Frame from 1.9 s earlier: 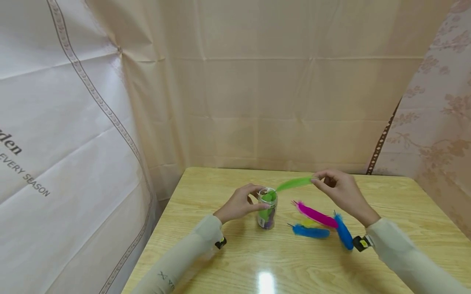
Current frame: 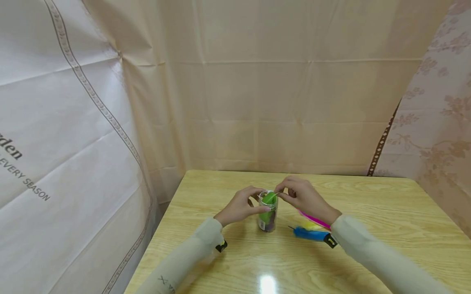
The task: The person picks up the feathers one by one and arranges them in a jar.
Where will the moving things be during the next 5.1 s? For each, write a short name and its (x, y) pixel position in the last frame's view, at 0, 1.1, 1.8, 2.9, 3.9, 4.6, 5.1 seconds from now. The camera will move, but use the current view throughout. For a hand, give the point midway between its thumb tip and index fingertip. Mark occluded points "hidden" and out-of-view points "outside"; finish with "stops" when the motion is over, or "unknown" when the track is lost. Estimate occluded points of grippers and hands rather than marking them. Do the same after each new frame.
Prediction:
right hand: (277, 195) (268, 198) (287, 195) (312, 204) (330, 214) (340, 222) (345, 227)

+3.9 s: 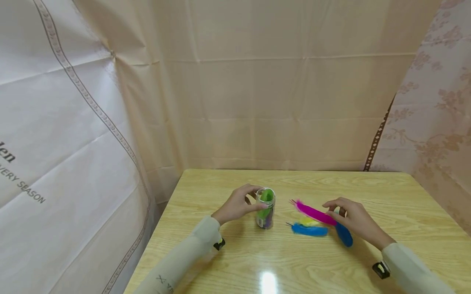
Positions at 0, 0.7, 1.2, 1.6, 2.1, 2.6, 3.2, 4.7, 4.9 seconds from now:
blue feather: (343, 232) (343, 232) (343, 231) (342, 231) (340, 228) (339, 227) (333, 224) (332, 213) (330, 212)
right hand: (326, 210) (337, 218) (341, 223) (342, 226) (344, 231) (343, 235) (343, 233) (346, 222) (344, 221)

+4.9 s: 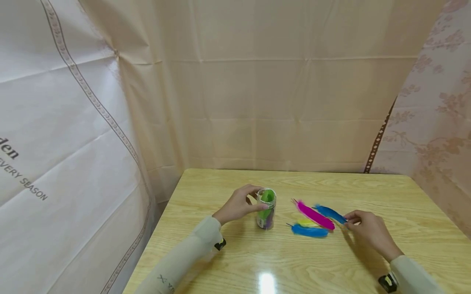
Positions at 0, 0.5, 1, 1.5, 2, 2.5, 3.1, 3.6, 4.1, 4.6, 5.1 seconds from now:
blue feather: (330, 213) (331, 212) (333, 208) (333, 202) (330, 200) (325, 198) (321, 195) (317, 193) (314, 192) (309, 189) (303, 186)
right hand: (345, 222) (346, 214) (349, 206) (351, 202) (348, 200) (343, 197) (339, 195) (336, 192) (332, 191) (327, 187) (320, 184)

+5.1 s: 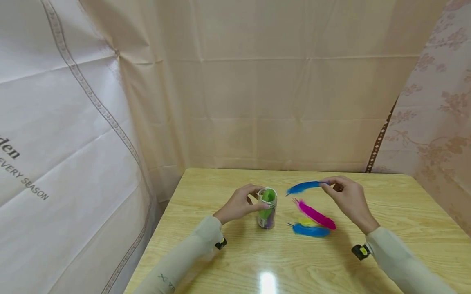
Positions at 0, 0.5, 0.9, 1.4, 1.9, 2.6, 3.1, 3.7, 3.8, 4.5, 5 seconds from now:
blue feather: (304, 185) (298, 182) (295, 181) (291, 178) (284, 176) (278, 183) (280, 183) (274, 188) (273, 191) (268, 197) (266, 199)
right hand: (321, 184) (315, 181) (312, 179) (309, 176) (303, 174) (294, 181) (295, 181) (287, 184) (285, 187) (270, 195) (266, 196)

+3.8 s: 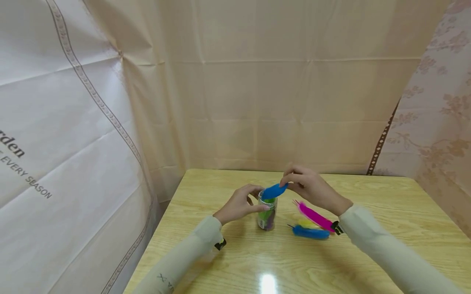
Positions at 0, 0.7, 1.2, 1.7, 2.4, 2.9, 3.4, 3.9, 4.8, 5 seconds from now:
blue feather: (273, 192) (268, 198) stops
right hand: (285, 188) (270, 196) (267, 197) (277, 192) (296, 197) (309, 202) (316, 208) (323, 213) (329, 220) (329, 222)

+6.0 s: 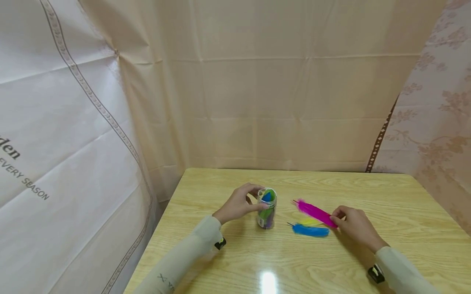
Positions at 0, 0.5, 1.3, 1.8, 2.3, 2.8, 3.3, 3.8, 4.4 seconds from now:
right hand: (331, 219) (331, 217) (333, 213) (335, 209) (338, 203) (337, 212) (337, 214) (328, 216) (327, 219)

